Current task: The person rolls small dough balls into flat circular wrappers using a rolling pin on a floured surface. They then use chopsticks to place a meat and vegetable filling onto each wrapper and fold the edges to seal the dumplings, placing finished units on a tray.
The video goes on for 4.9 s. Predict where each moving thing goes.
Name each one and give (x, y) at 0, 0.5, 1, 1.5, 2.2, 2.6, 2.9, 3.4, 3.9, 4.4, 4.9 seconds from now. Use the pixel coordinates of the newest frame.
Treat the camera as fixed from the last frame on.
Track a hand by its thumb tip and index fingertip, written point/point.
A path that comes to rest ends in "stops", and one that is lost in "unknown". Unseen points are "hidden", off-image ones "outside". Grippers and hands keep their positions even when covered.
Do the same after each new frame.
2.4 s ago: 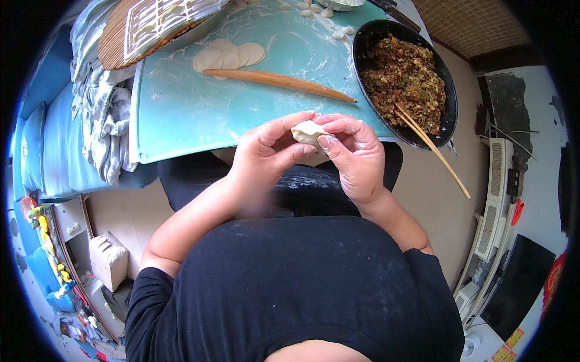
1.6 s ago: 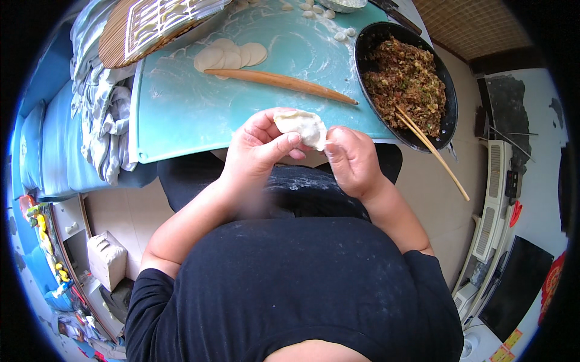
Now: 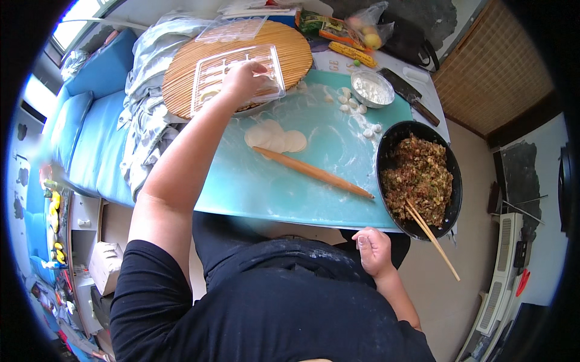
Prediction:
round dumpling wrapper: (258, 137) (258, 137) (258, 137) (258, 139) (335, 186) (340, 199) (342, 207) (353, 202) (361, 201) (377, 197) (368, 199)
pair of wooden chopsticks: (433, 238) (433, 238) (433, 238) (439, 237) (444, 219) (442, 211) (440, 209) (451, 209) (454, 214) (434, 220) (446, 236)
left hand: (266, 78)/(263, 71) (273, 129)/(273, 123) (250, 136)/(245, 133) (250, 127)/(249, 123) (309, 168)/(333, 169) (322, 179)/(345, 184) (335, 191)/(348, 195) (352, 189)/(358, 191) (360, 187)/(368, 191) (367, 173)/(387, 186) (358, 175)/(378, 185)
right hand: (357, 236)/(357, 240) (367, 236)/(366, 239) (427, 260)/(423, 262) (450, 239)/(448, 235) (439, 204)/(433, 203) (439, 197)/(431, 197) (436, 193)/(428, 195) (465, 204)/(455, 207) (469, 211)/(460, 213) (454, 213)/(441, 214) (471, 239)/(456, 233)

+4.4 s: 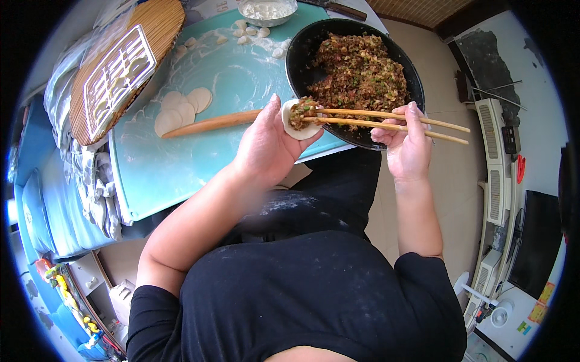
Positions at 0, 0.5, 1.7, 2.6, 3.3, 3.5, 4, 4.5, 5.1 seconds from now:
round dumpling wrapper: (301, 119) (289, 124) (279, 126) (275, 133) (274, 139) (273, 140) (258, 135) stops
pair of wooden chopsticks: (390, 121) (406, 142) (412, 134) (375, 143) (358, 148) (362, 141) (354, 150) (249, 238) (268, 204)
left hand: (277, 95)/(313, 100) (263, 103)/(297, 104) (245, 108)/(287, 104) (235, 115)/(280, 110) (233, 119)/(280, 116) (232, 121)/(279, 118) (218, 123)/(261, 113) (211, 124)/(259, 112) (206, 124)/(255, 112)
right hand: (416, 106)/(397, 111) (450, 136)/(424, 132) (454, 136)/(433, 128) (427, 125)/(397, 127) (408, 113)/(381, 124) (413, 106)/(385, 117) (425, 138)/(386, 129) (308, 229)/(308, 201) (355, 197)/(337, 178)

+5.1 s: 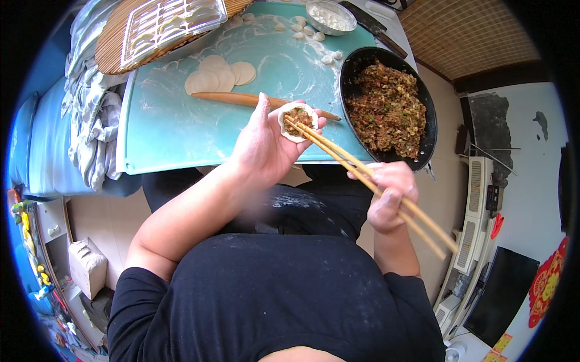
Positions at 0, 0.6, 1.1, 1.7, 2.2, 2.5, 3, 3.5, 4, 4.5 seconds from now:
round dumpling wrapper: (298, 122) (294, 125) (293, 140) (303, 142) (308, 156) (310, 158) (307, 165) (306, 174) (305, 178) (305, 172)
pair of wooden chopsticks: (367, 176) (383, 151) (418, 172) stops
left hand: (258, 97)/(308, 104) (258, 98)/(306, 105) (279, 111)/(300, 121) (295, 118)/(318, 129) (298, 130)/(322, 139) (301, 134)/(322, 140) (311, 157)/(321, 150) (316, 191)/(326, 156) (313, 192)/(330, 143) (306, 187)/(314, 150)
right hand: (396, 197)/(378, 180) (426, 150)/(404, 146) (419, 160)/(413, 166) (378, 184)/(377, 186) (319, 181)/(314, 176) (318, 182)/(312, 174) (316, 179)/(317, 175) (324, 181)/(333, 171) (323, 183)/(328, 173) (329, 175)/(329, 165)

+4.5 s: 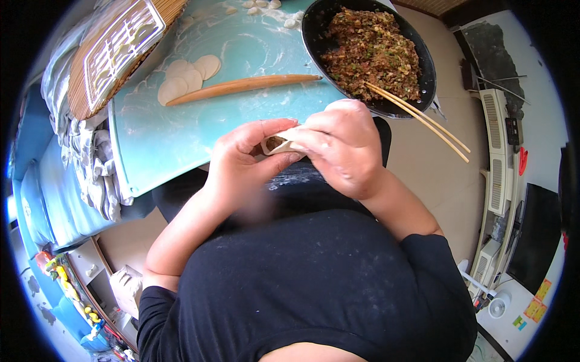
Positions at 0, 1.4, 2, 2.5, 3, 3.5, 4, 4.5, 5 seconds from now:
round dumpling wrapper: (283, 145) (277, 129) (277, 132) (274, 128) (276, 129) (278, 135) (277, 139) (277, 142) (283, 143)
left hand: (292, 160)/(290, 119) (283, 149)/(275, 108) (282, 153)/(279, 112) (282, 145)/(277, 106) (287, 146)/(279, 107) (288, 150)/(281, 113) (292, 152)/(285, 117) (293, 153)/(288, 122) (298, 153)/(293, 118)
right hand: (309, 142)/(300, 131) (300, 142)/(307, 129) (312, 128)/(306, 114) (303, 137)/(302, 120) (299, 135)/(299, 124) (288, 142)/(281, 110) (295, 137)/(284, 118) (293, 141)/(282, 122) (300, 140)/(291, 129)

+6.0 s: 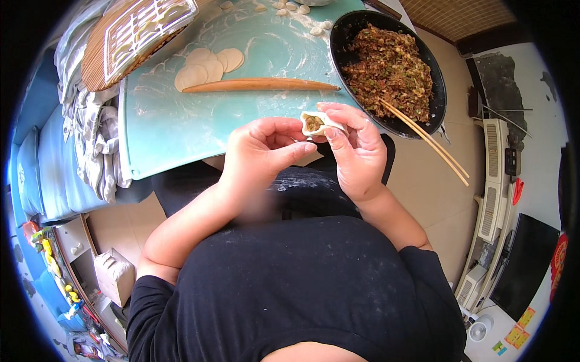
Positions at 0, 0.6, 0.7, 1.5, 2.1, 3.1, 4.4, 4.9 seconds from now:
round dumpling wrapper: (321, 125) (319, 128) (322, 127) (320, 127) (317, 131) (317, 137) (315, 141) (314, 143)
left hand: (309, 142)/(303, 128) (301, 140)/(297, 130) (300, 142)/(298, 131) (307, 142)/(308, 122) (300, 134)/(299, 120) (307, 143)/(311, 123) (298, 141)/(300, 131) (302, 140)/(306, 128)
right hand: (327, 132)/(329, 114) (321, 139)/(328, 122) (324, 138)/(332, 120) (322, 135)/(330, 118) (319, 141)/(325, 122) (320, 143)/(321, 125) (318, 144)/(318, 125) (321, 142)/(316, 126)

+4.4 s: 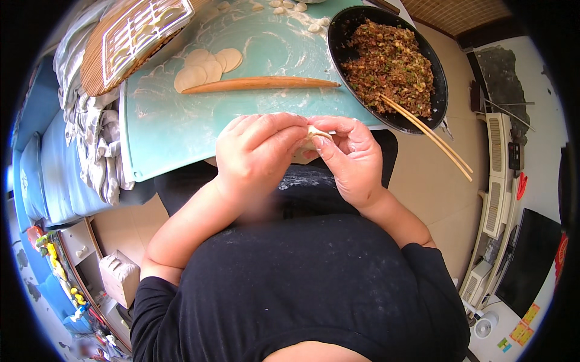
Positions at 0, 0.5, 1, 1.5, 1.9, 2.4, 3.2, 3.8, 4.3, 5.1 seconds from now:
round dumpling wrapper: (314, 138) (313, 140) (312, 139) (309, 139) (305, 142) (300, 129) (292, 133) (295, 140) (294, 148) (291, 136)
left hand: (297, 139)/(299, 129) (301, 137)/(305, 126) (299, 135)/(305, 123) (293, 135)/(300, 119) (294, 133)/(297, 124) (303, 142)/(301, 107) (283, 131)/(289, 110) (279, 132)/(294, 118) (285, 138)/(300, 125) (284, 143)/(285, 117)
right hand: (318, 141)/(317, 122) (320, 139)/(315, 124) (320, 138)/(313, 123) (314, 142)/(309, 123) (311, 144)/(309, 125) (329, 124)/(326, 123) (304, 133)/(317, 139) (301, 129)/(308, 141) (299, 124)/(311, 138) (307, 131)/(315, 142)

